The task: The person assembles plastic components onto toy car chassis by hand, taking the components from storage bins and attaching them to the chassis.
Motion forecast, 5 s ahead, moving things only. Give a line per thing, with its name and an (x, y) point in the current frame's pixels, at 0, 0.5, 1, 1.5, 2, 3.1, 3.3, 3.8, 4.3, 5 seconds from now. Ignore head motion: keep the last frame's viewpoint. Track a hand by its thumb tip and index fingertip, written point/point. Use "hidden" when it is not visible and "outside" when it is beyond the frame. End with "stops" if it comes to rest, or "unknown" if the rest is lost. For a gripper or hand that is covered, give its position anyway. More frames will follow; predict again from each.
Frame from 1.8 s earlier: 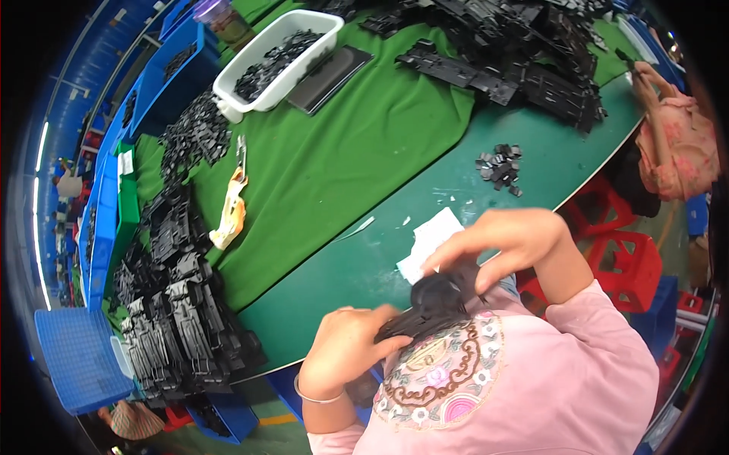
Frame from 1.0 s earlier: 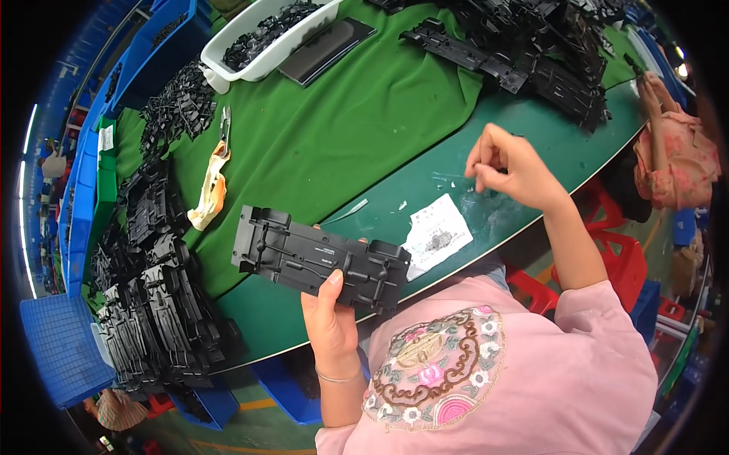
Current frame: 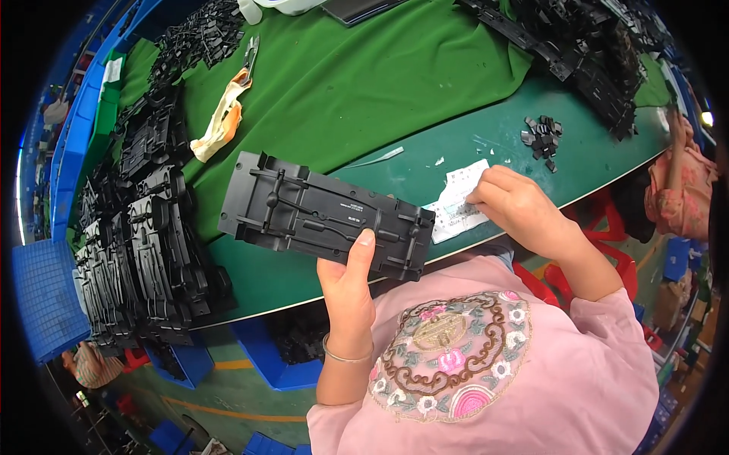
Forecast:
black toy car chassis: (327, 217) (340, 212) (358, 225) (364, 234) (374, 245) (340, 216) (340, 217) (331, 224) (324, 231) (322, 227)
small black plastic mud flap: (469, 204) (486, 198) (462, 197) (456, 196) (451, 200) hidden hidden hidden hidden hidden
small black plastic mud flap: hidden hidden hidden hidden hidden (525, 133) (513, 128) (509, 137) (471, 188) (468, 204)
left hand: (369, 236)/(348, 207) (401, 248)/(389, 213) (434, 251)/(437, 234) (441, 251)/(441, 231) (447, 248)/(446, 227) (385, 240)/(375, 215) (389, 240)/(384, 218) (381, 243)/(374, 222) (375, 251)/(359, 225) (376, 245)/(365, 226)
right hand: (487, 212)/(484, 202) (492, 204)/(492, 184) (467, 208)/(476, 192) (462, 206)/(469, 194) (456, 209)/(463, 197) (528, 141)/(533, 128) (519, 139)/(524, 127) (512, 139)/(504, 134) (480, 188)/(472, 182) (481, 207)/(480, 201)

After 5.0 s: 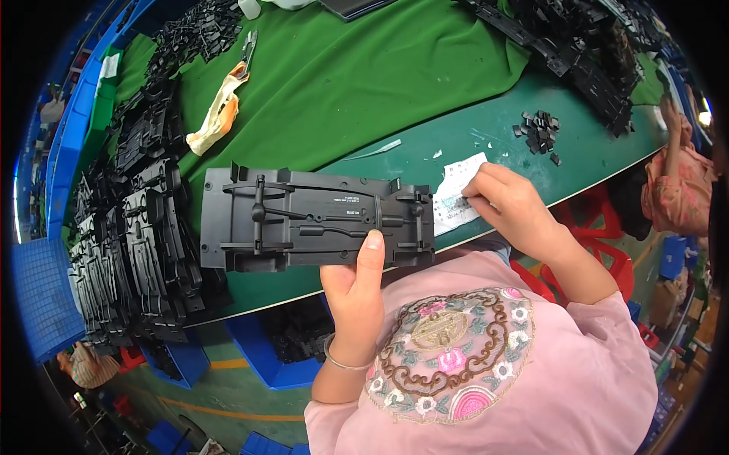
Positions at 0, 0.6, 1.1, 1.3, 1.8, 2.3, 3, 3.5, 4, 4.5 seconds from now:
black toy car chassis: (319, 220) (320, 217) (331, 202) (328, 211) (330, 225) (332, 236) (316, 216) (207, 141) (137, 136) (147, 121)
small black plastic mud flap: (465, 198) (469, 199) (451, 222) (442, 227) (435, 229) (428, 233) hidden hidden hidden hidden
left hand: (373, 238)/(362, 220) (372, 237)/(363, 220) (387, 224)/(413, 217) (398, 228)/(428, 217) (406, 239)/(405, 196) (411, 248)/(396, 192) (393, 224)/(409, 211) (330, 244)/(326, 231) (335, 228)/(334, 226) (347, 228)/(346, 227)
right hand: (478, 202)/(477, 195) (486, 202)/(484, 195) (457, 233)/(455, 211) (451, 241)/(451, 220) (444, 241)/(445, 225) (441, 240)/(444, 228) (438, 180)/(418, 177) (318, 109)/(306, 119) (174, 100)/(180, 103) outside

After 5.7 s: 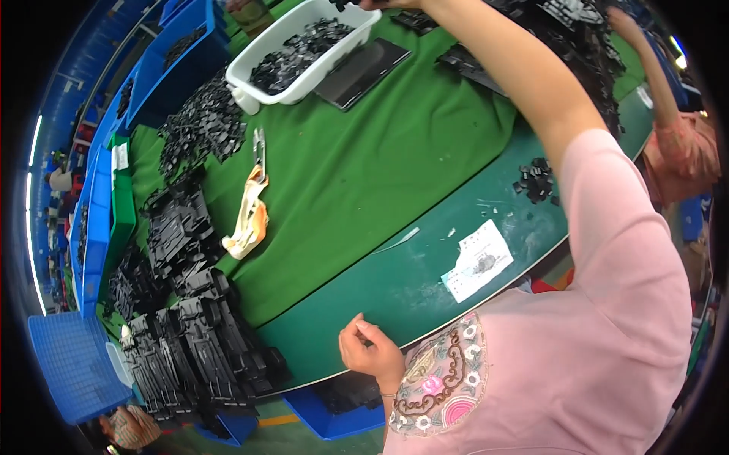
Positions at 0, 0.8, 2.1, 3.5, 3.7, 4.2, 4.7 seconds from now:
black toy car chassis: (469, 68) (469, 68) (428, 144) (366, 307) (371, 306) (364, 314) (357, 321)
handful of small black plastic parts: (345, 5) (526, 166) (513, 182) stops
small black plastic mud flap: hidden hidden hidden hidden (507, 137) (516, 213) (480, 258)
left hand: (359, 323)/(360, 318) (353, 316)/(354, 315) (437, 278)/(435, 258) (421, 307)/(382, 262) (428, 306)/(391, 263) unknown
right hand: outside (540, 184)/(533, 152) (529, 139)/(501, 136) (528, 137)/(527, 131) (515, 139)/(520, 131) (522, 215)/(519, 210) (495, 260)/(491, 257)

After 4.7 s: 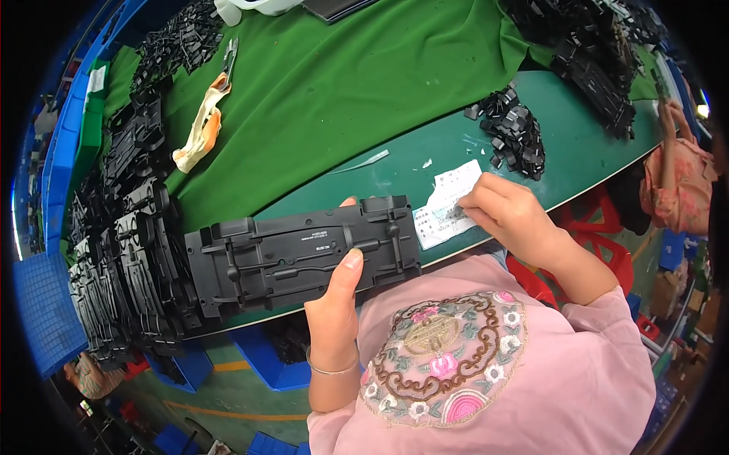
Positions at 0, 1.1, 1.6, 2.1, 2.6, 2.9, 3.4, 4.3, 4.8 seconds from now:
black toy car chassis: (303, 257) (336, 271) (339, 277) (346, 286) (353, 295) (364, 294) (367, 287) (317, 259) (313, 262)
small black plastic mud flap: (459, 206) (463, 209) (436, 211) (430, 214) (428, 216) (426, 217) hidden hidden hidden
small black plastic mud flap: hidden hidden hidden hidden hidden hidden hidden (478, 200) (464, 206)
left hand: (356, 257)/(323, 209) (410, 264)/(388, 208) (426, 262)/(387, 195) unknown
right hand: (476, 212)/(473, 206) (471, 222)/(472, 200) (444, 224)/(449, 204) (443, 222)/(446, 204) unknown

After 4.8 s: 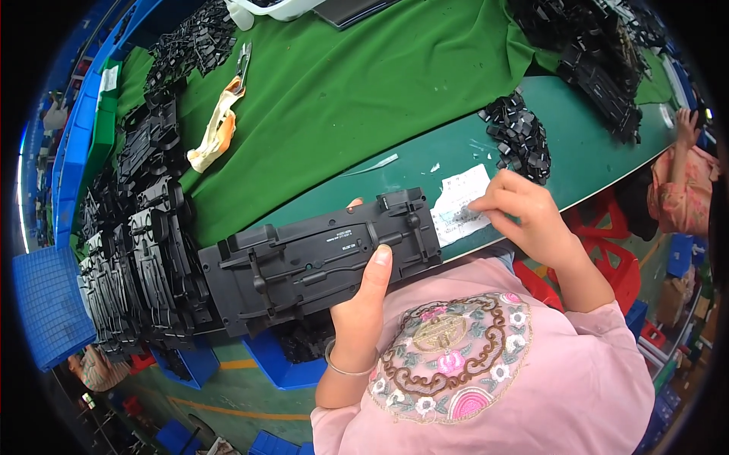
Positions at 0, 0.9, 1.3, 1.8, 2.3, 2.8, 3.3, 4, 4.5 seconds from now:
black toy car chassis: (323, 260) (326, 258) (335, 254) (335, 268) (343, 278) (333, 278) (330, 287) (215, 193) (138, 144)
small black plastic mud flap: (470, 209) (483, 213) (461, 246) (438, 260) (433, 265) (431, 246) (428, 242) hidden hidden
left hand: (385, 248)/(350, 207) (388, 243)/(363, 206) (409, 241)/(403, 215) (416, 250)/(412, 230) (421, 247)/(404, 197) (405, 253)/(395, 207) (401, 253)/(399, 198) (331, 260)/(295, 208) (313, 243)/(308, 240)
right hand: (492, 213)/(480, 202) (492, 217)/(488, 208) (471, 257)/(468, 239) (453, 268)/(450, 255) (447, 271)/(444, 258) (435, 258)/(445, 245) (433, 249)/(443, 241) (339, 128)/(336, 133) (179, 94)/(191, 98)

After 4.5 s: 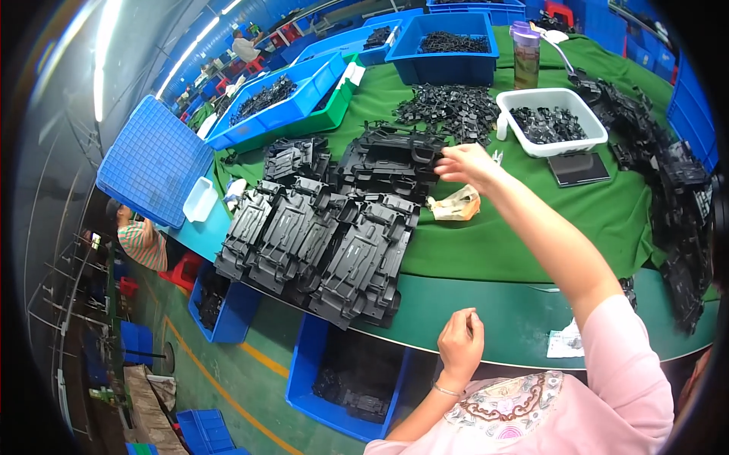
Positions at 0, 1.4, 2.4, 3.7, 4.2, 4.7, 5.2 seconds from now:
black toy car chassis: hidden (680, 176) (557, 330) (559, 302) (520, 325) (505, 322) (514, 324)
left hand: (474, 316)/(472, 312) (466, 319)/(467, 315) (544, 297)/(576, 303) (526, 326)/(518, 286) (519, 326)/(520, 304) (506, 321)/(506, 304) (521, 321)/(524, 314)
right hand: (443, 149)/(441, 156) (667, 205)/(670, 175) (546, 379)/(544, 375) (620, 304)/(604, 283) (599, 321)/(604, 317) (608, 304)/(613, 299) (609, 306)/(608, 304)

